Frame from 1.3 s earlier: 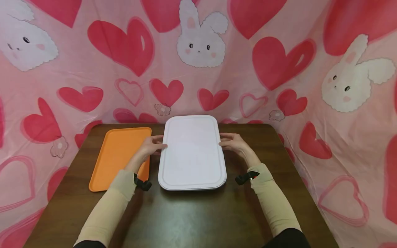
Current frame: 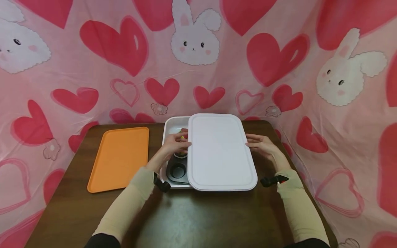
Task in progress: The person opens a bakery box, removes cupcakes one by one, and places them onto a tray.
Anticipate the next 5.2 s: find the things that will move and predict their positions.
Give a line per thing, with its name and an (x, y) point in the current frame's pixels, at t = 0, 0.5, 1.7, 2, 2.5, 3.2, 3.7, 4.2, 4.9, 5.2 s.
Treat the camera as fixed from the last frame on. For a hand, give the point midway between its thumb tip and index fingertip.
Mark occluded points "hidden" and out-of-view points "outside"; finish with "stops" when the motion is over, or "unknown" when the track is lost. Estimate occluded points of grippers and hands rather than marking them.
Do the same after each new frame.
white plastic box lid: (219, 149) (231, 150) (251, 150) (253, 149) (254, 152) (253, 156) stops
left hand: (190, 139) (203, 140) (229, 144) (234, 149) (235, 157) (236, 159) (236, 164) (238, 161) (230, 155) (220, 153)
right hand: (247, 140) (258, 142) (270, 143) (272, 141) (273, 142) (270, 149) (268, 151) (269, 150) (248, 141) (235, 144)

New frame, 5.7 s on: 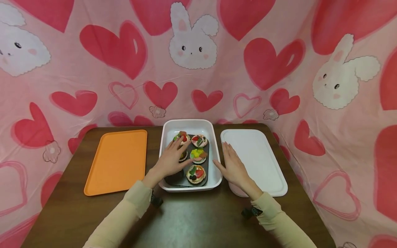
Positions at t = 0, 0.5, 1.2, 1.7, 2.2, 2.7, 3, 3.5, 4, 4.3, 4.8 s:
left hand: (192, 152) (181, 147) (181, 137) (186, 140) (186, 141) (185, 142) (185, 141) (185, 141) (185, 136) (184, 134) (180, 135)
right hand: (219, 152) (210, 163) (209, 170) stops

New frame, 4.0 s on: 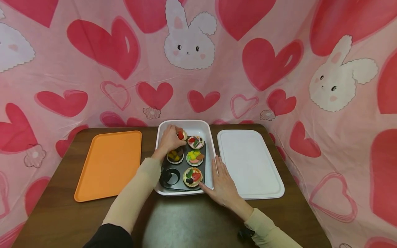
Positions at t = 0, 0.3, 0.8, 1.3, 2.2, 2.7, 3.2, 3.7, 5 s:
cream cupcake with red and yellow fruit: (180, 135) (178, 134) (173, 137) (166, 135) (142, 139) (133, 140) (128, 139) stops
left hand: (181, 137) (180, 136) (176, 136) (167, 134) (143, 138) (133, 138) (126, 137) (127, 135) (126, 138)

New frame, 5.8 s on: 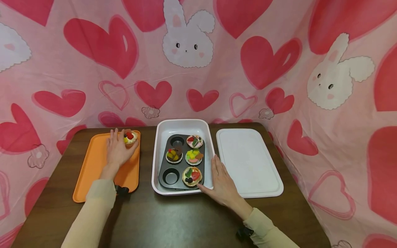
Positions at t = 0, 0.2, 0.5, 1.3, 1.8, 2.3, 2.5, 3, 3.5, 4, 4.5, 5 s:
chocolate cupcake with yellow fruit: (174, 155) (174, 155) (174, 155) (175, 156) (174, 155) (174, 156) (174, 156) (174, 159) (174, 156) (171, 150) (165, 144) (149, 143)
left hand: (129, 136) (136, 139) (151, 146) (177, 156) (175, 157) (173, 159) (173, 159) (174, 161) (175, 158) (174, 152) (164, 144) (148, 143)

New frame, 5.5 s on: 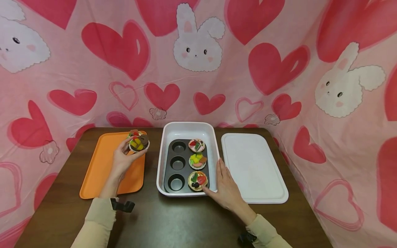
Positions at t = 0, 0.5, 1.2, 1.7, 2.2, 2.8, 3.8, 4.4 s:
chocolate cupcake with yellow fruit: (139, 143) (123, 144) (109, 141) stops
left hand: (137, 143) (122, 143) (107, 140) (110, 139) (111, 136) (113, 137) (107, 141) (130, 135)

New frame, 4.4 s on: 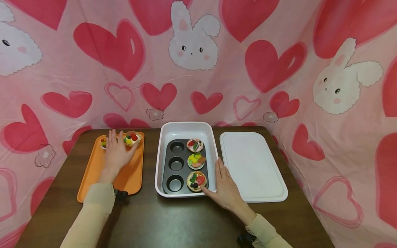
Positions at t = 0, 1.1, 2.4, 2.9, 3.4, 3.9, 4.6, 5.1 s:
pink cupcake with strawberry and leaves: (195, 145) (195, 145) (196, 145) (196, 145) (196, 144) (195, 142) (186, 136) (175, 137)
left hand: (127, 136) (190, 143) (196, 148) (196, 150) (197, 148) (196, 144) (188, 135) (176, 136)

